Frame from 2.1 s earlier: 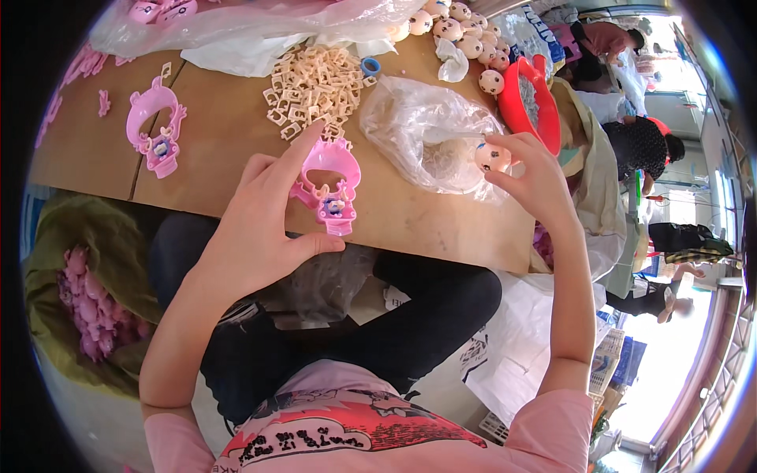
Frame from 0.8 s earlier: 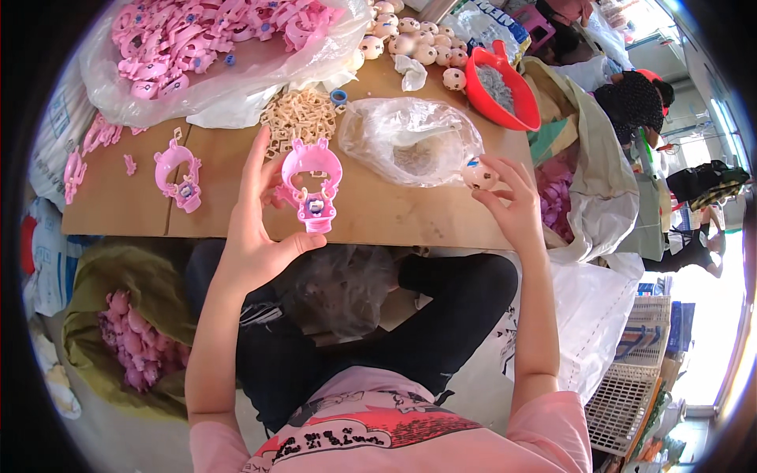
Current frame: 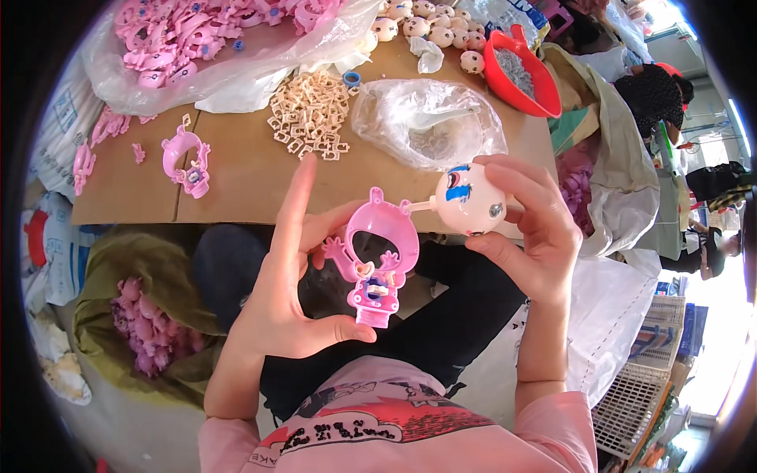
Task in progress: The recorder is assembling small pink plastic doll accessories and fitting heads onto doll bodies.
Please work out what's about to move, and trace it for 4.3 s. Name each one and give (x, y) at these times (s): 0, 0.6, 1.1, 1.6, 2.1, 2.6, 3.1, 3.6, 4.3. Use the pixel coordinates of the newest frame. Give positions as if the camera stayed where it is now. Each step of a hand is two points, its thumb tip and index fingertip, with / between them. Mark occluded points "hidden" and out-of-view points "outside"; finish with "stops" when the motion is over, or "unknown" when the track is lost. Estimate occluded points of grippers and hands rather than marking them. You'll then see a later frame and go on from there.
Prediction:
pink doll front frame with round opening: (378, 258) (385, 269) (379, 249) (366, 223) (364, 218) (380, 238) (381, 255) (377, 262) (378, 269)
cream doll head with stem: (470, 199) (472, 204) (481, 213) (452, 269) (442, 273) (474, 209) (437, 224) (416, 236) (414, 237)
left hand: (385, 348)/(299, 161) (386, 363)/(309, 164) (391, 330)/(305, 158) (398, 293)/(293, 150) (397, 287)/(297, 151) (390, 311)/(302, 153) (391, 328)/(316, 161) (390, 334)/(319, 164) (387, 343)/(324, 163)
right hand: (465, 242)/(487, 170) (466, 243)/(485, 179) (470, 256)/(499, 190) (444, 302)/(470, 251) (442, 297)/(453, 256) (486, 255)/(498, 170) (456, 249)/(447, 180) (438, 266)/(418, 194) (436, 262)/(413, 196)

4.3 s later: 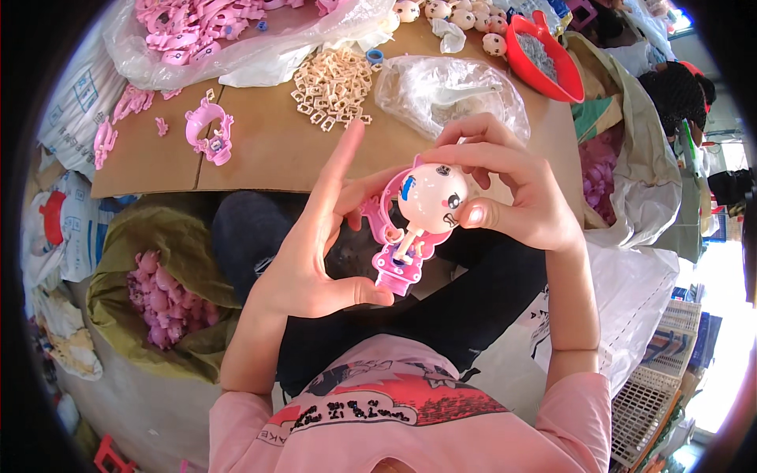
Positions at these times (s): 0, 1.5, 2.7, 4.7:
pink doll front frame with round opening: (396, 229) (406, 242) (340, 193) (285, 112)
cream doll head with stem: (433, 199) (418, 232) (333, 180) (273, 106)
left hand: (401, 307)/(346, 127) (410, 308)/(321, 159) (315, 223)/(338, 136) (230, 151)/(221, 91)
right hand: (455, 224)/(433, 160) (461, 229)/(444, 176) (607, 156)/(608, 152) (607, 158)/(615, 143)

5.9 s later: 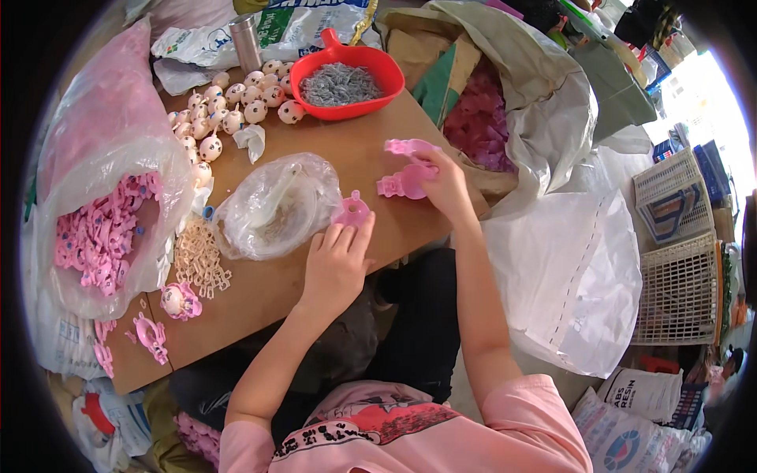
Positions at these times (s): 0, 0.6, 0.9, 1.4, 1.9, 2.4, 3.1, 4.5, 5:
pink doll back shell: (351, 213) (356, 261) (350, 253) (338, 238) (338, 236) (338, 236) hidden (340, 239) (340, 246)
pink doll back shell: (408, 182) (374, 185) (365, 190) (366, 204) stops
pink doll back shell: (412, 148) (433, 165) (396, 180) (396, 180) (396, 180) (396, 180) (396, 180) (422, 187) (424, 188)
bunch of pink doll back shells: hidden hidden hidden hidden hidden (487, 126) (401, 138) (380, 146) (375, 148)
left hand: (371, 263)/(373, 217) (376, 227)/(378, 202) (373, 234)/(370, 196) (375, 285)/(377, 247) unknown
right hand: (423, 174)/(418, 157) (430, 164)/(442, 153) (439, 138)/(440, 129) (474, 167)/(473, 140) (474, 157)/(470, 147) (491, 126)/(490, 108) (410, 127)/(422, 107) (427, 199)/(413, 163) (381, 154)/(385, 138)

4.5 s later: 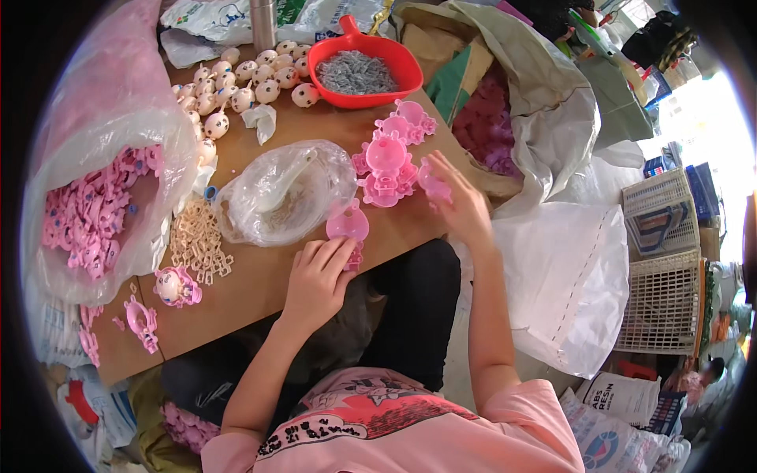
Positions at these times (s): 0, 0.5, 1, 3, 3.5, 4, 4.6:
pink doll back shell: (383, 189) (383, 189) (382, 232) (368, 218) (368, 225) stops
left hand: (348, 275)/(352, 242) (345, 280)/(349, 237) (354, 284)/(347, 245) (334, 286)/(327, 228) (353, 279)/(342, 220) stops
right hand: (438, 195)/(428, 159) (395, 147)/(401, 131) (390, 209)/(393, 194) (369, 231)/(368, 220) (367, 266)/(365, 262) (370, 256)/(368, 251) (365, 265)/(361, 259)

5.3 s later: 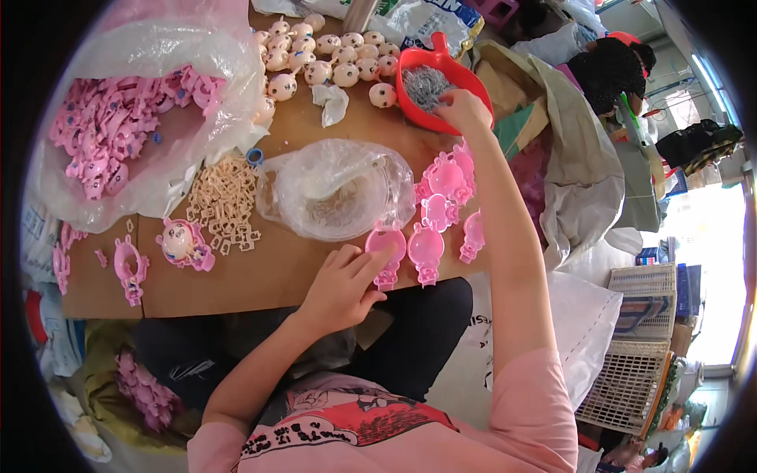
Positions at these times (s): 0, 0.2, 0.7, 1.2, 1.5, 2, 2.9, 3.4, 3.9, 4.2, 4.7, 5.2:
small cluster of metal springs: hidden hidden (399, 219) (396, 246) (395, 261) (389, 264) (397, 267) (412, 302) (390, 270) (388, 271) (394, 275) (394, 277)
left hand: (379, 298)/(392, 250) (381, 296)/(392, 249) (393, 244)/(388, 205) (388, 260)/(395, 251) (390, 267)/(396, 262) (394, 273)/(401, 270) (400, 269)/(406, 274) (411, 293)/(407, 315) (385, 260)/(387, 277) (383, 260)/(386, 275) (389, 265)/(390, 279) (390, 269)/(389, 283)
right hand: (437, 107)/(441, 99) (442, 100)/(444, 94) (409, 217)/(408, 203) (398, 258)/(400, 241) (403, 264)/(408, 253) (404, 267)/(406, 260) (423, 268)/(420, 266) (427, 291)/(425, 288) (436, 270)/(438, 262) stops

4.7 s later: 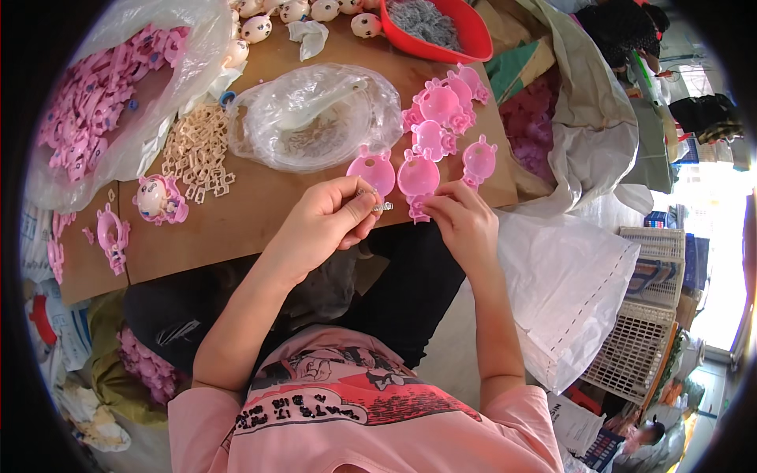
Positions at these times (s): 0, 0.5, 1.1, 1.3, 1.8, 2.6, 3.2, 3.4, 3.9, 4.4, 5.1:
pink doll back shell: (418, 182) (421, 183) (425, 195) (428, 196) (419, 194) (436, 179) stops
small cluster of metal springs: (381, 206) (382, 209) (441, 158) (435, 162) (424, 181) (430, 182) (434, 189) (430, 191) (426, 189) (431, 196) (431, 200)
left hand: (375, 194)/(377, 211) (376, 199)/(376, 217) (433, 151)/(431, 155) (429, 166)/(432, 165) (416, 174)/(418, 172) (421, 173)/(423, 172) (428, 179)/(425, 182) (429, 177)/(425, 182) (426, 191)/(427, 197) (432, 203)/(432, 213) (426, 189)/(427, 197)
right hand: (431, 209)/(433, 202) (435, 209)/(431, 199) (426, 204)/(427, 191) (432, 205)/(436, 184) (417, 205)/(419, 179) (435, 188)/(440, 181) (438, 193)/(446, 186) (439, 196)/(446, 187) (436, 200)/(441, 193) (444, 199)/(448, 199) (437, 205)/(446, 198)

